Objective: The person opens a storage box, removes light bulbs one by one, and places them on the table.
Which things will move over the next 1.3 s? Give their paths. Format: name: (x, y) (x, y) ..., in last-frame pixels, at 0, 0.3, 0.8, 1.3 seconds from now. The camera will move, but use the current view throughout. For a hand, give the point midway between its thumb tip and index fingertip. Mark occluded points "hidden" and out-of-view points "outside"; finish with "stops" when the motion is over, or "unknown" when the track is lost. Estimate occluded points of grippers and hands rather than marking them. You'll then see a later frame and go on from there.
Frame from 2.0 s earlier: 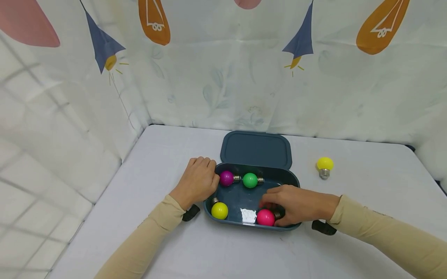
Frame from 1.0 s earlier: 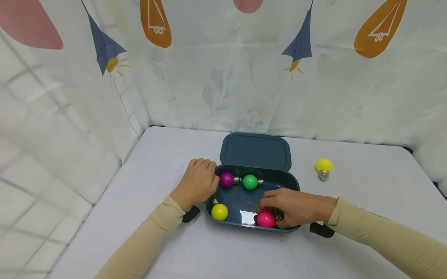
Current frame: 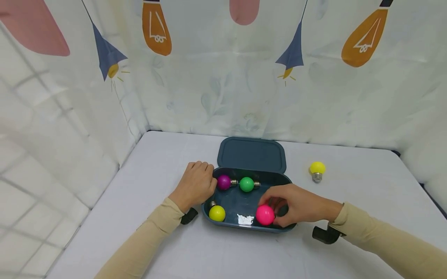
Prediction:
pink light bulb: (265, 215) (268, 213) (276, 208) (283, 204)
right hand: (260, 218) (263, 216) (270, 211) (279, 206)

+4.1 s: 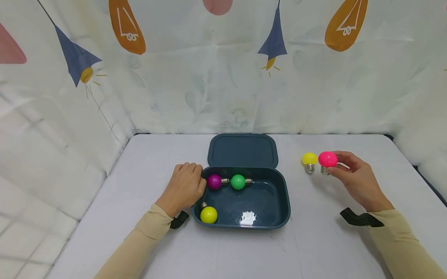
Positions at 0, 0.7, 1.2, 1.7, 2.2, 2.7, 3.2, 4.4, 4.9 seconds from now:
pink light bulb: (328, 161) (326, 159) (325, 161) (324, 163) (321, 163) (314, 164) stops
right hand: (325, 163) (323, 161) (323, 163) (322, 163) (322, 162) (324, 161) (328, 158) (286, 170) (268, 176)

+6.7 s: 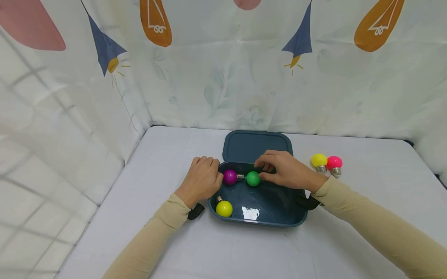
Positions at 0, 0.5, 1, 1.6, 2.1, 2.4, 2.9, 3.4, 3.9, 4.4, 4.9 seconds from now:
green light bulb: (254, 179) (254, 179) (251, 182) (250, 187) (249, 190) (251, 190) (255, 190) (264, 191) (277, 189) (290, 183) (306, 171)
right hand: (252, 175) (250, 181) (245, 186) (244, 188) (243, 192) (244, 192) (249, 193) (259, 194) (274, 193) (288, 186) (305, 174)

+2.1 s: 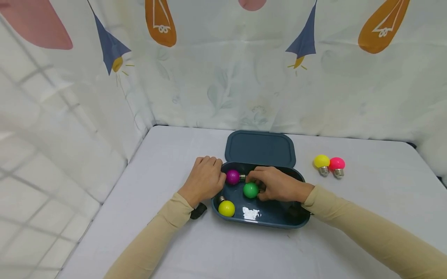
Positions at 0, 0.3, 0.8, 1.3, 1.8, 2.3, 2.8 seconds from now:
green light bulb: (251, 190) (253, 190) (258, 190) (268, 192) (281, 190) (294, 184) (311, 172)
right hand: (246, 192) (246, 192) (252, 193) (262, 194) (277, 193) (291, 186) (308, 174)

